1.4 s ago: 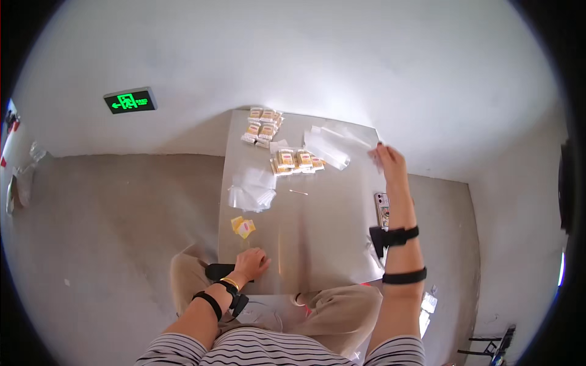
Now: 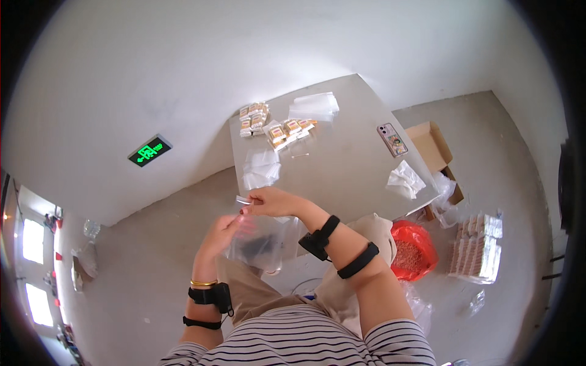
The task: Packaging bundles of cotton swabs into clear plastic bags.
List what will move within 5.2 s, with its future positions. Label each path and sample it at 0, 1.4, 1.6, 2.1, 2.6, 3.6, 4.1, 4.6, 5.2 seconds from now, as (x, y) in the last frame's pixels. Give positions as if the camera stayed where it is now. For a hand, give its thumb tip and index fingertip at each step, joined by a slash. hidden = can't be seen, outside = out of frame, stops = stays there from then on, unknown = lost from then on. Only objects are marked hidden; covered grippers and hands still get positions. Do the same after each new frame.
clear plastic zip bag: (263, 240) (183, 222) (180, 220) (192, 193) (235, 200) (247, 196) (250, 199) stops
left hand: (242, 218)/(250, 222) (125, 190)/(132, 182) (129, 185)/(136, 176) (144, 164)/(150, 154) (142, 220)/(154, 215) (135, 356)/outside outside (240, 201)/(243, 202) (238, 198)/(248, 205)
right hand: (245, 213)/(252, 209) (225, 186)/(222, 202) (221, 190)/(218, 209) (226, 183)/(218, 200) (241, 177)/(240, 188) (244, 185)/(244, 197) (247, 188)/(244, 197) (240, 195)/(249, 197) (244, 208)/(250, 207)

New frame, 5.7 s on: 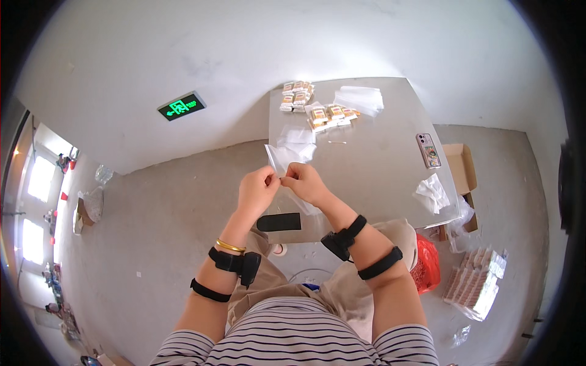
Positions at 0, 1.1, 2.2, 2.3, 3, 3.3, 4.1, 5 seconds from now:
clear plastic zip bag: (291, 179) (299, 188) (303, 201) (315, 189) (342, 185) (342, 191) (315, 196) (308, 209)
left hand: (276, 179)/(273, 183) (291, 173)/(285, 178) (324, 214)/(317, 214) (330, 220)/(323, 219) (344, 225)/(337, 226) (335, 218)/(329, 218) (296, 196)/(294, 206) (288, 208)/(284, 217)
right hand: (281, 182)/(289, 182) (296, 176)/(301, 178) (301, 201)/(297, 197) (300, 192)/(298, 185) (314, 173)/(330, 166) (318, 187)/(324, 180) (332, 122)/(337, 121) (321, 126)/(327, 113)

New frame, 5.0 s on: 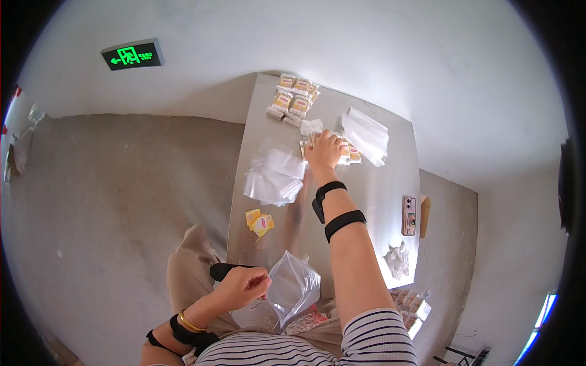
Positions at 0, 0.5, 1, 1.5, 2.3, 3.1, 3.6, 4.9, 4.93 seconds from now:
clear plastic zip bag: (293, 288) (294, 289) (312, 293) (305, 301) (320, 331) (331, 344) (333, 343) outside outside
bundle of cotton swab packs: (326, 143) (335, 146) (344, 314) (325, 327) (305, 326) (306, 334) (303, 335) outside outside
left hand: (268, 283)/(261, 291) (275, 284)/(268, 291) (300, 284)/(289, 288) (338, 337)/(331, 333) (248, 294)/(275, 271) (271, 302)/(314, 311) (287, 309)/(318, 307) outside/(342, 351) outside/(341, 350)
right hand: (311, 148)/(325, 136) (330, 150)/(340, 144) (341, 306)/(348, 293) (320, 316)/(317, 306) (307, 320)/(308, 299) (314, 322)/(329, 303) (326, 316)/(342, 312) outside/(340, 365) outside/(342, 365)

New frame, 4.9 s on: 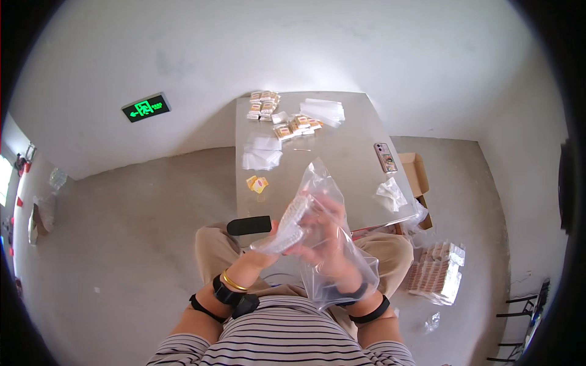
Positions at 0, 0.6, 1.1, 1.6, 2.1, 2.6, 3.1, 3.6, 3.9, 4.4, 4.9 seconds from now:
clear plastic zip bag: (322, 238) (324, 222) (319, 234) (324, 228) (317, 233) (316, 235) (304, 233) (297, 216) (283, 208) (280, 210) (260, 209)
bundle of cotton swab packs: (290, 226) (294, 200) (292, 218) (301, 218) (302, 227) (302, 227) (298, 220) (301, 214) (289, 215) (274, 217) (262, 218)
left hand: (277, 231)/(306, 204) (282, 201)/(293, 203) (282, 209)/(303, 208) (292, 210)/(302, 211) (292, 226)/(291, 232) (293, 228)/(285, 230) (280, 226)/(276, 221) (305, 248)/(309, 245) (288, 220)/(292, 221) (291, 219)/(288, 219) (266, 227)/(264, 216)
right hand: (286, 251)/(306, 211) (302, 216)/(304, 202) (301, 233)/(295, 223) (301, 222)/(303, 217) (306, 231)/(301, 223) (306, 229)/(305, 222) (326, 248)/(338, 252) (311, 221)/(314, 225) (296, 217)/(299, 224) (274, 213)/(277, 218) (248, 203)/(246, 209)

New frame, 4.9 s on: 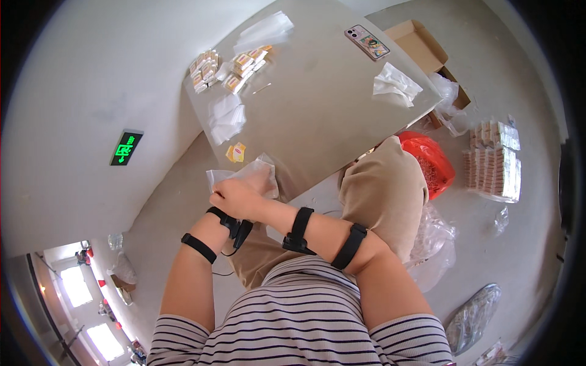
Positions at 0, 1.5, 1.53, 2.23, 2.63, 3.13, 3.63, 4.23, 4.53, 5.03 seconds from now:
clear plastic zip bag: (245, 180) (254, 195) (254, 195) (258, 190) (256, 189) (262, 186) (266, 186) (264, 189) (255, 191) (257, 193)
bundle of cotton swab packs: (263, 178) (269, 179) (270, 179) (273, 174) (272, 172) (275, 170) (277, 175) (275, 174) (270, 177) (273, 179)
left hand: (271, 185)/(264, 175) (280, 188)/(272, 176) (279, 188)/(270, 176) (279, 185)/(267, 171) (278, 178)/(265, 165) (280, 179)/(267, 172) (283, 200)/(277, 186) (282, 194)/(283, 190) (273, 197)/(273, 193) (281, 186)/(272, 180)
right hand: (213, 198)/(219, 200) (281, 164)/(286, 164) (281, 164)/(286, 164) (285, 164)/(290, 166) (284, 163)/(285, 165) (293, 153)/(297, 156) (288, 181)/(294, 185) (290, 182)/(291, 183) (284, 180)/(286, 186) (285, 179)/(289, 184)

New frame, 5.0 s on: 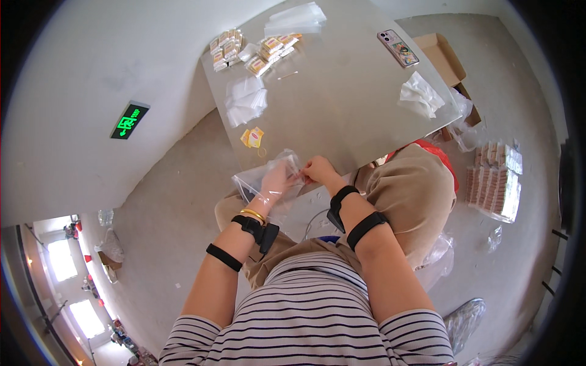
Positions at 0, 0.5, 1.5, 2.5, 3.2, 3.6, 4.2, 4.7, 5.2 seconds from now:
clear plastic zip bag: (270, 181) (271, 182) (268, 181) (273, 179) (278, 193) (283, 185) (278, 169) (281, 160) (284, 160)
left hand: (297, 177)/(288, 170) (300, 180)/(291, 171) (302, 173)/(297, 171) (302, 171)/(301, 170) (255, 209)/(255, 211) (272, 177)/(278, 177) (265, 155)/(272, 157) (267, 146)/(271, 155) (268, 144)/(271, 155)
right hand: (300, 171)/(303, 176) (306, 165)/(312, 172) (304, 171)/(307, 174) (316, 173)/(316, 174) (306, 148)/(310, 148) (285, 198)/(283, 169) (284, 173)/(290, 163) (296, 145)/(302, 142) (282, 158)/(285, 153)

